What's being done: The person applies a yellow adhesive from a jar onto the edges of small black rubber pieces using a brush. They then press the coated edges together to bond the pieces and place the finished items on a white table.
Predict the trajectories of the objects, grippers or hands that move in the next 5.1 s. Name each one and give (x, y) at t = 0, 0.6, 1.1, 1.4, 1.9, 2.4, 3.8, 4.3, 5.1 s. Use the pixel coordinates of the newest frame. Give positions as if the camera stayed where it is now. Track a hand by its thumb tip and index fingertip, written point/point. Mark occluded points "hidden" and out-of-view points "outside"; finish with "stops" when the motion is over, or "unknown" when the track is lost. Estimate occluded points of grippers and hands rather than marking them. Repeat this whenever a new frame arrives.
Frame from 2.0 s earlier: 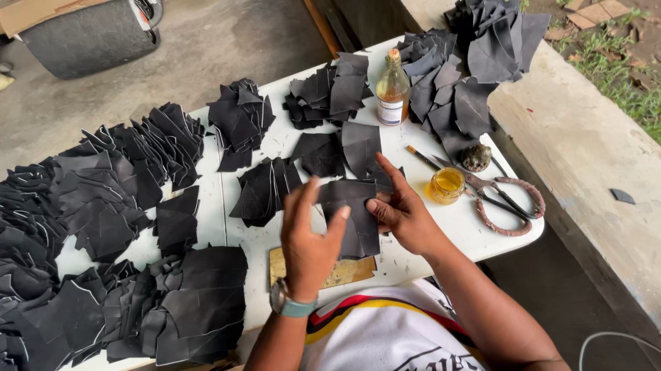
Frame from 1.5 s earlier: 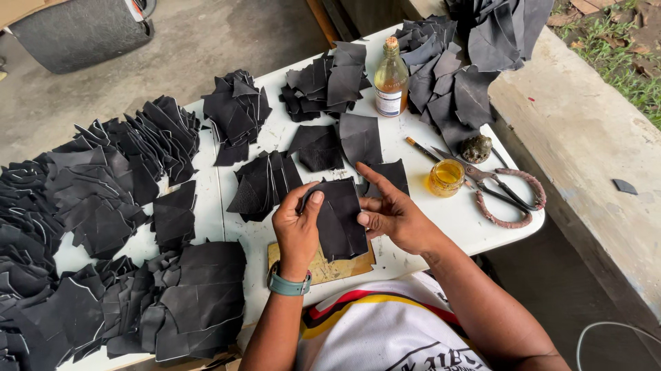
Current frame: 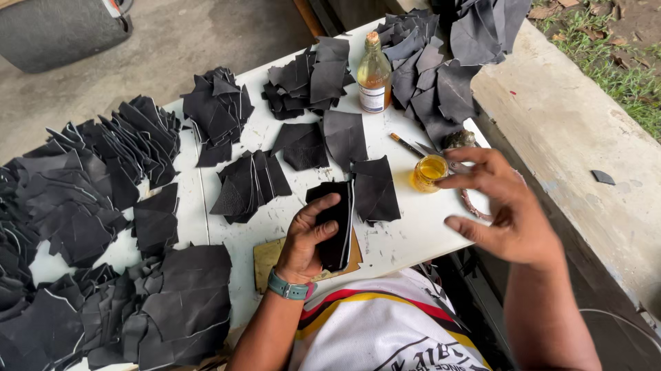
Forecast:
stack of squarish black rubber pieces: (333, 224) (341, 230) (336, 231) (326, 229) (335, 228) (345, 217) (336, 217) (340, 221) (329, 214)
left hand: (336, 227)/(336, 200) (345, 232)/(347, 204) (338, 231)/(341, 205) (330, 228)/(332, 201) (338, 227)/(339, 204) (348, 225)/(348, 192) (339, 221)/(339, 192) (344, 229)/(343, 196) (336, 219)/(332, 188)
right hand: (449, 228)/(438, 191) (385, 241)/(370, 204) (381, 231)/(369, 189) (416, 215)/(408, 182) (433, 196)/(421, 177) (446, 260)/(413, 212) (377, 262)/(356, 226) (384, 237)/(361, 207) (379, 260)/(354, 250)

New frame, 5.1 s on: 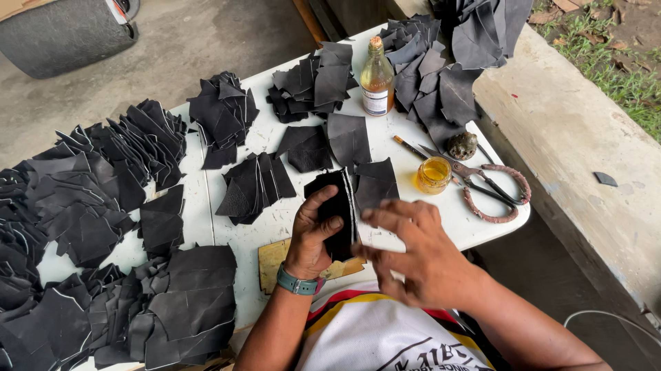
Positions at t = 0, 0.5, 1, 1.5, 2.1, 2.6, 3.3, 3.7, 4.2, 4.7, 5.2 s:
stack of squarish black rubber pieces: (333, 215) (336, 224) (331, 219) (334, 228) (333, 216) (332, 219) (331, 225) (335, 233) (330, 225) (324, 222) (322, 219)
left hand: (339, 220)/(335, 189) (340, 231)/(339, 199) (336, 228)/(334, 195) (336, 236)/(335, 203) (337, 227)/(332, 191) (337, 227)/(332, 194) (335, 227)/(331, 199) (337, 230)/(338, 208) (334, 229)/(335, 203) (326, 227)/(324, 197) (327, 223)/(321, 195)
right hand: (383, 261)/(358, 250) (384, 247)/(358, 219) (377, 267)/(342, 246) (438, 194)/(433, 174) (406, 244)/(398, 194) (371, 288)/(352, 245) (367, 280)/(359, 244) (371, 241)/(354, 201) (370, 270)/(344, 232) (368, 291)/(349, 258) (359, 304)/(344, 272)

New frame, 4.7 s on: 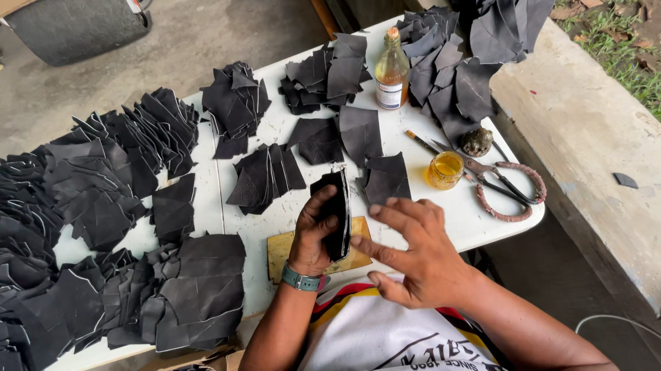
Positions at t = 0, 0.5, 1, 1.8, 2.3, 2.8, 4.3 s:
stack of squarish black rubber pieces: (334, 214) (331, 212) (340, 230) (336, 197) (332, 191) stops
stack of angular black rubber pieces: (248, 182) (248, 182) (248, 182) (248, 182) (248, 182) (245, 185) (353, 244)
left hand: (335, 219)/(334, 190) (336, 216)/(331, 188) (340, 234)/(341, 204) (341, 194)/(333, 172) (265, 175)/(260, 168) (254, 181)/(248, 185) (326, 248)/(332, 243)
right hand: (376, 284)/(358, 250) (366, 296)/(353, 264) (381, 228)/(364, 188) (382, 230)/(385, 170) (354, 237)/(356, 172) (354, 240)/(353, 172) (443, 193)/(443, 167)

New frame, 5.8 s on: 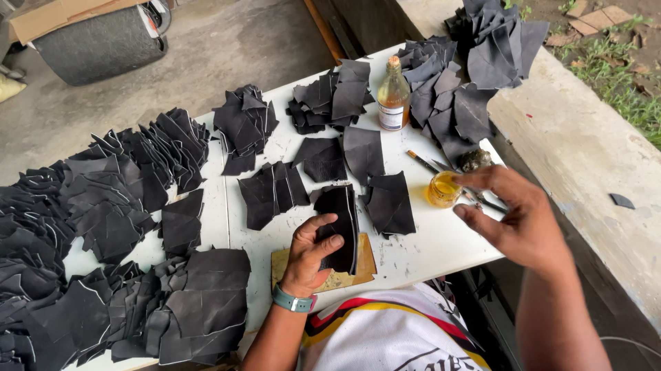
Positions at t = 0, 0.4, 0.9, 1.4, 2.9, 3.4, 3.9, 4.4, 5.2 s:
stack of angular black rubber pieces: (338, 227) (365, 247) (367, 257) (352, 252) (348, 248) (343, 254) (340, 257) (337, 260) (352, 257)
left hand: (340, 241)/(335, 218) (357, 256)/(359, 225) (367, 268)/(367, 241) (351, 245)/(355, 225) (350, 240)/(348, 220) (346, 243)/(345, 221) (341, 247)/(342, 223) (339, 250)/(341, 227) (350, 261)/(356, 223)
right hand: (457, 214)/(456, 189) (385, 217)/(376, 180) (385, 222)/(377, 189) (413, 248)/(391, 220) (376, 217)/(390, 171) (383, 232)/(378, 195) (376, 263)/(363, 229) (371, 273)/(356, 236) (436, 213)/(445, 200)

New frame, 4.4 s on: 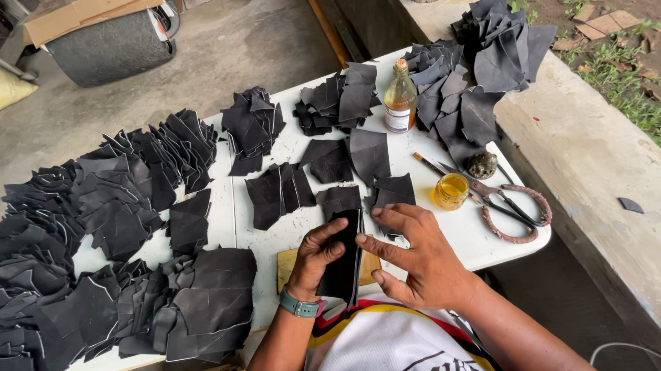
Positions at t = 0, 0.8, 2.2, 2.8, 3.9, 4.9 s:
stack of angular black rubber pieces: (342, 256) (354, 256) (357, 250) (354, 233) (341, 220) (357, 218)
left hand: (343, 247)/(345, 223) (354, 257)/(360, 220) (360, 246)/(361, 216) (347, 231)/(342, 203) (346, 239)/(342, 211) (363, 239)/(359, 208)
right hand: (375, 270)/(360, 232) (440, 210)/(449, 197) (400, 242)/(389, 194) (382, 273)/(371, 239) (436, 227)/(439, 197) (458, 262)/(434, 221)

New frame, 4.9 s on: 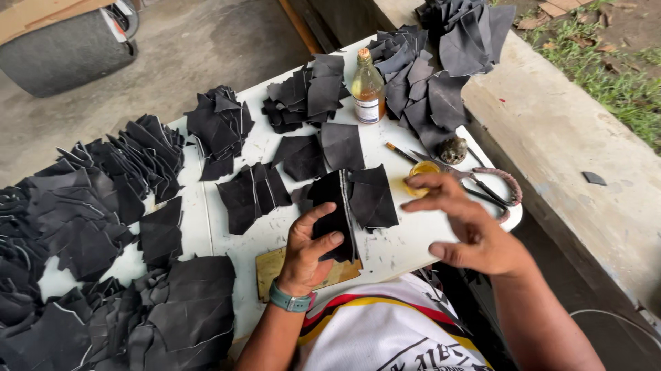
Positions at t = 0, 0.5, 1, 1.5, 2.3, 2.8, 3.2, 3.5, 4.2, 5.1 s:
right hand: (432, 254)/(406, 215) (385, 275)/(358, 243) (370, 278)/(347, 242) (371, 276)/(350, 246) (432, 194)/(423, 177) (405, 236)/(395, 197) (381, 296)/(356, 262) (373, 259)/(353, 222) (368, 280)/(351, 244) (420, 202)/(422, 184)

